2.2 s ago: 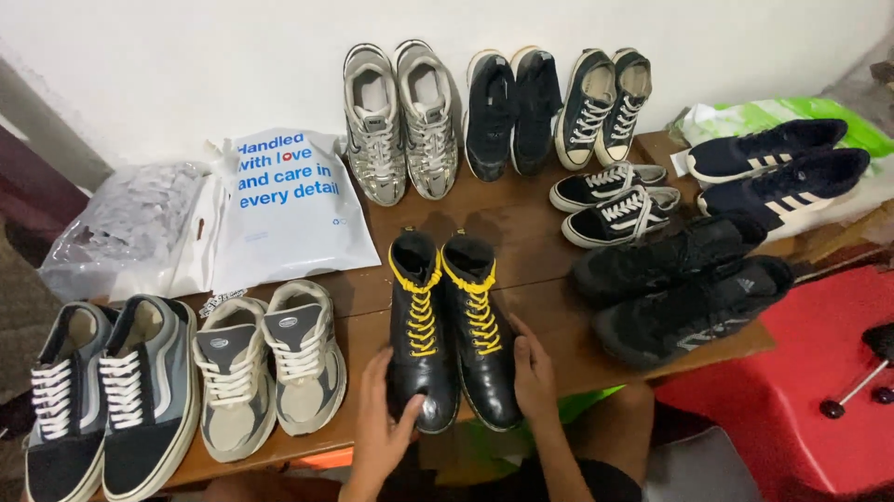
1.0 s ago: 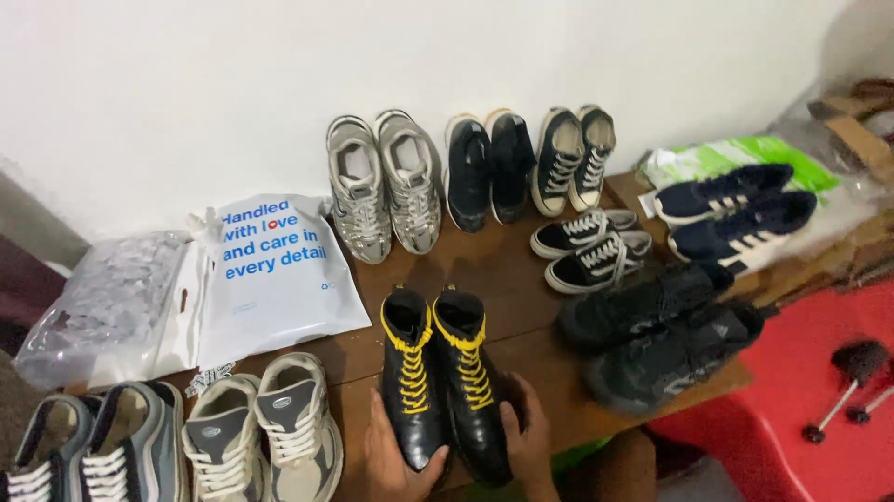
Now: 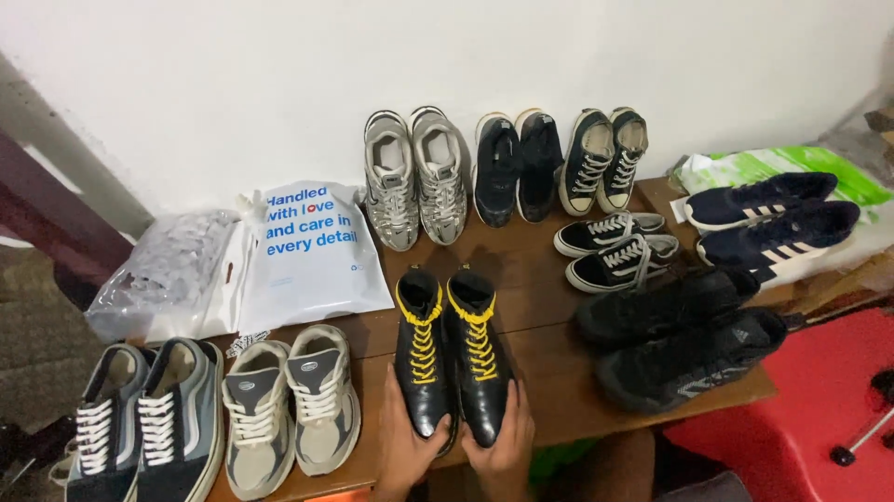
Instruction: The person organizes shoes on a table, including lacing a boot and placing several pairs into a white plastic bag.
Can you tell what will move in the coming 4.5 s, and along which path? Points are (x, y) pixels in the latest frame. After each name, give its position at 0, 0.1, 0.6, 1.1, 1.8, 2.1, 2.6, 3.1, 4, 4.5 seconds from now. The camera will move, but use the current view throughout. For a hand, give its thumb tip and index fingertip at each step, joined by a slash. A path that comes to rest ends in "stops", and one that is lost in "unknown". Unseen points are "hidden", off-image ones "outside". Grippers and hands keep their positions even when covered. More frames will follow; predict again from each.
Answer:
pair of black boots with yellow laces: (451, 356) (451, 353) (452, 353) (453, 354) (452, 351) (453, 352) (452, 352) (478, 338) (492, 303) (510, 275)
pair of small black sneakers with white laces: (616, 251) (616, 251) (616, 251) (606, 254) (601, 243) (585, 250) (603, 279) (647, 307) (684, 353) (618, 396)
left hand: (447, 416)/(391, 366) (447, 415)/(389, 366) (445, 409)/(389, 365) (444, 409)/(386, 366) (443, 408)/(389, 366) (442, 406)/(388, 365) (474, 440)/(393, 386) (473, 402)/(422, 350) (502, 367)/(473, 322) (500, 333)/(488, 289)
right hand: (467, 425)/(513, 384) (464, 418)/(514, 379) (510, 383)/(548, 346) (618, 209)/(644, 226) (611, 207)/(628, 230) (589, 204)/(603, 217) (591, 231)/(632, 249) (641, 260)/(670, 285) (694, 311)/(706, 336) (608, 358)/(615, 366)

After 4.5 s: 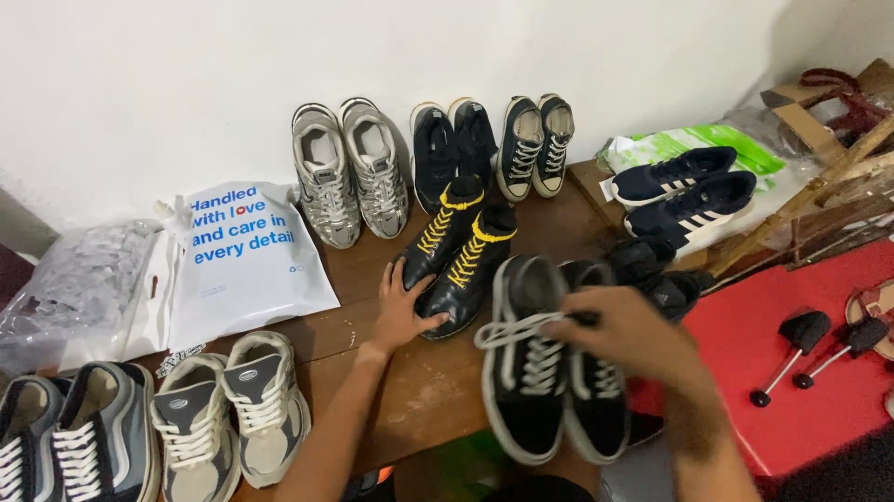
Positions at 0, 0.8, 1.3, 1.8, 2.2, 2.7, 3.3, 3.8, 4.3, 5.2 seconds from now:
pair of black boots with yellow laces: (454, 258) (455, 254) (456, 250) (471, 243) (494, 233) (512, 221) stops
pair of small black sneakers with white laces: (563, 363) (406, 409) (403, 402) (403, 402) (403, 402) (403, 402) (403, 405) (417, 371) stops
left hand: (450, 316)/(435, 275) (360, 386)/(332, 357) (402, 299)/(401, 254) (422, 281)/(419, 230) (442, 254)/(448, 211) (453, 240)/(453, 206) (388, 428)/(330, 403) (404, 391)/(353, 356) (382, 419)/(363, 381) (153, 302)/(158, 286)
right hand: (543, 324)/(552, 331) (373, 381)/(390, 387) (451, 336)/(416, 309) (449, 325)/(425, 287) (453, 306)/(441, 270) (458, 287)/(454, 250) (436, 449)/(461, 374) (426, 417)/(464, 358) (451, 404)/(484, 353) (480, 364)/(493, 350)

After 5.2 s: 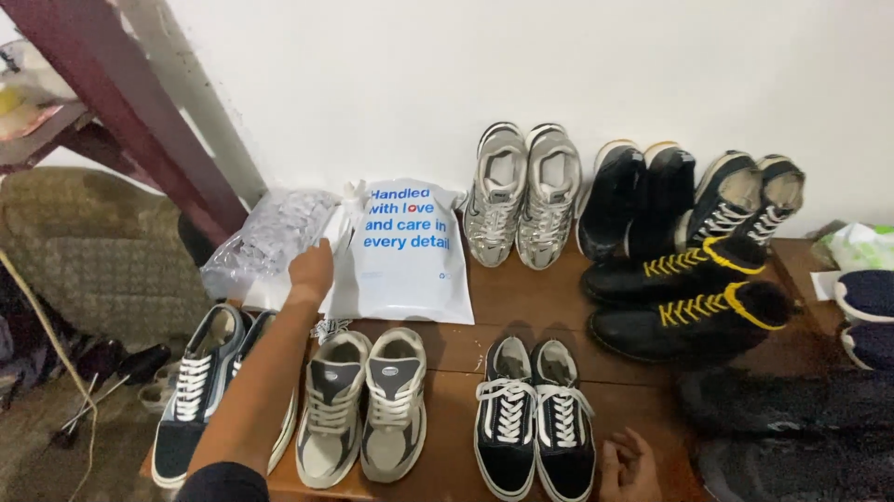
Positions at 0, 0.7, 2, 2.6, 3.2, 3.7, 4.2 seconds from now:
left hand: (318, 266)/(324, 253) (303, 261)/(310, 263) (263, 261)/(271, 267) (272, 262)/(269, 266) (242, 258)/(267, 254) (243, 262)/(274, 260) (280, 268)/(277, 267)

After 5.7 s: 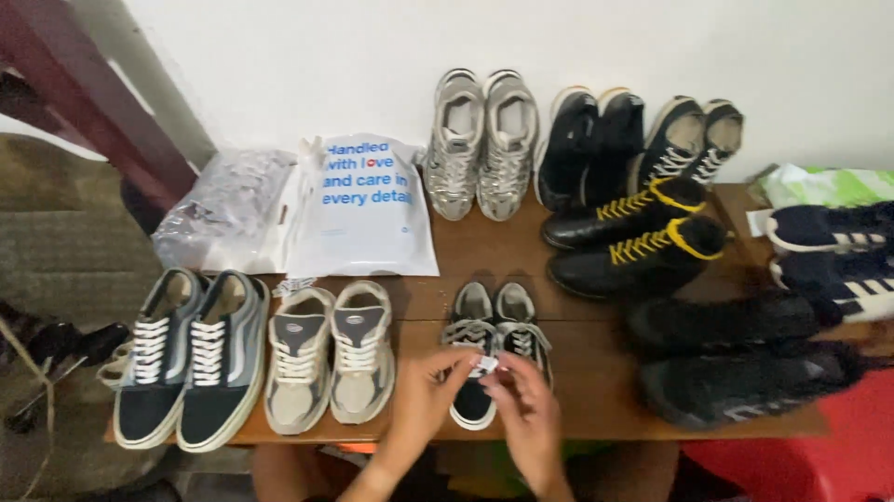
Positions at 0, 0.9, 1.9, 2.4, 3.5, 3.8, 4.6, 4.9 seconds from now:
small white silica gel packet: (483, 364) (322, 248) (457, 285) hidden hidden hidden hidden hidden
small white silica gel packet: (492, 364) (561, 306) hidden hidden hidden hidden hidden hidden
small white spray bottle: (311, 148) (311, 148) (311, 148) (311, 148) (311, 148) (310, 148) (399, 210) (494, 332)
left hand: (477, 359)/(482, 358) (306, 257)/(311, 267) (443, 291)/(445, 275) (441, 301)/(455, 296) (319, 164)/(323, 153) (322, 162)/(323, 152) (408, 238)/(370, 205) (493, 359)/(483, 325)
right hand: (491, 384)/(498, 356) (569, 315)/(575, 300) (577, 357)/(574, 345) (576, 358)/(571, 348) (581, 355)/(574, 351) (583, 356)/(574, 352) (599, 356)/(601, 344) (515, 396)/(550, 315)

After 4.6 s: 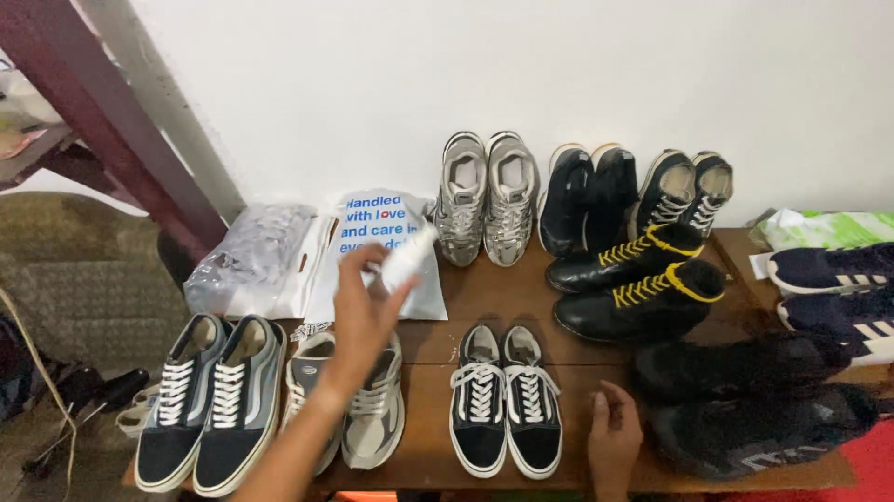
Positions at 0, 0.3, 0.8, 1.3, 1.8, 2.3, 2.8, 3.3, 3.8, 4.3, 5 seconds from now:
small white spray bottle: (408, 258) (496, 373) (562, 447) (517, 358) (563, 357) (565, 325) (544, 246) (538, 254) stops
left hand: (416, 283)/(382, 253) (494, 394)/(485, 362) (491, 439)/(444, 387) (495, 434)/(456, 381) (491, 432)/(452, 381) (488, 431)/(454, 381) (487, 426)/(453, 378) (485, 422)/(451, 376) (477, 423)/(446, 379) (330, 293)/(333, 285) (279, 287)/(276, 291)
right hand: (602, 398)/(604, 386) (515, 429)/(547, 352) (563, 422)/(572, 380) (510, 368)/(501, 328) (554, 365)/(551, 328) (551, 318)/(562, 302) (536, 239)/(548, 235) (532, 249)/(544, 242) (547, 296)/(556, 283) (582, 398)/(581, 392) (467, 308)/(460, 292)

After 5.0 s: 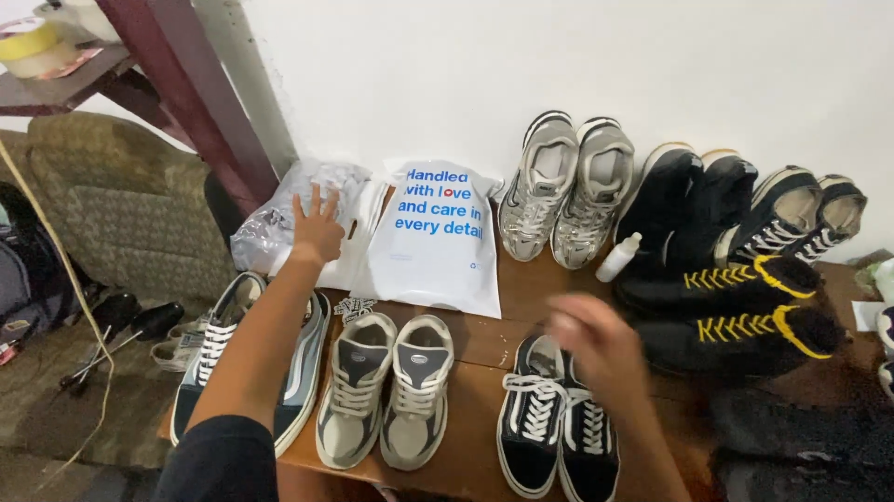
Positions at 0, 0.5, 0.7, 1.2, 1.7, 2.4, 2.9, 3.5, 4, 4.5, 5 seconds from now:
white plastic bag with blue lettering: (360, 237) (360, 237) (366, 232) (368, 229) (369, 230) (378, 228) (409, 221) (425, 219) (428, 204) (444, 208) (477, 285)
left hand: (331, 249)/(328, 253) (340, 243)/(348, 236) (345, 240)/(352, 236) (341, 239)/(349, 230) (347, 224)/(354, 221) (344, 220)/(352, 217) (343, 218)/(352, 211) (365, 230)/(367, 211) (447, 220)/(430, 212) (369, 202)/(365, 198) (309, 299)/(326, 298)
right hand: (557, 325)/(548, 303) (367, 247)/(364, 233) (360, 246)/(354, 231) (355, 244)/(354, 235) (366, 238)/(361, 231) (387, 239)/(379, 232) (437, 223)/(429, 213) (464, 206)/(459, 200) (473, 188)/(462, 186) (530, 187)/(516, 183) (640, 306)/(643, 291)

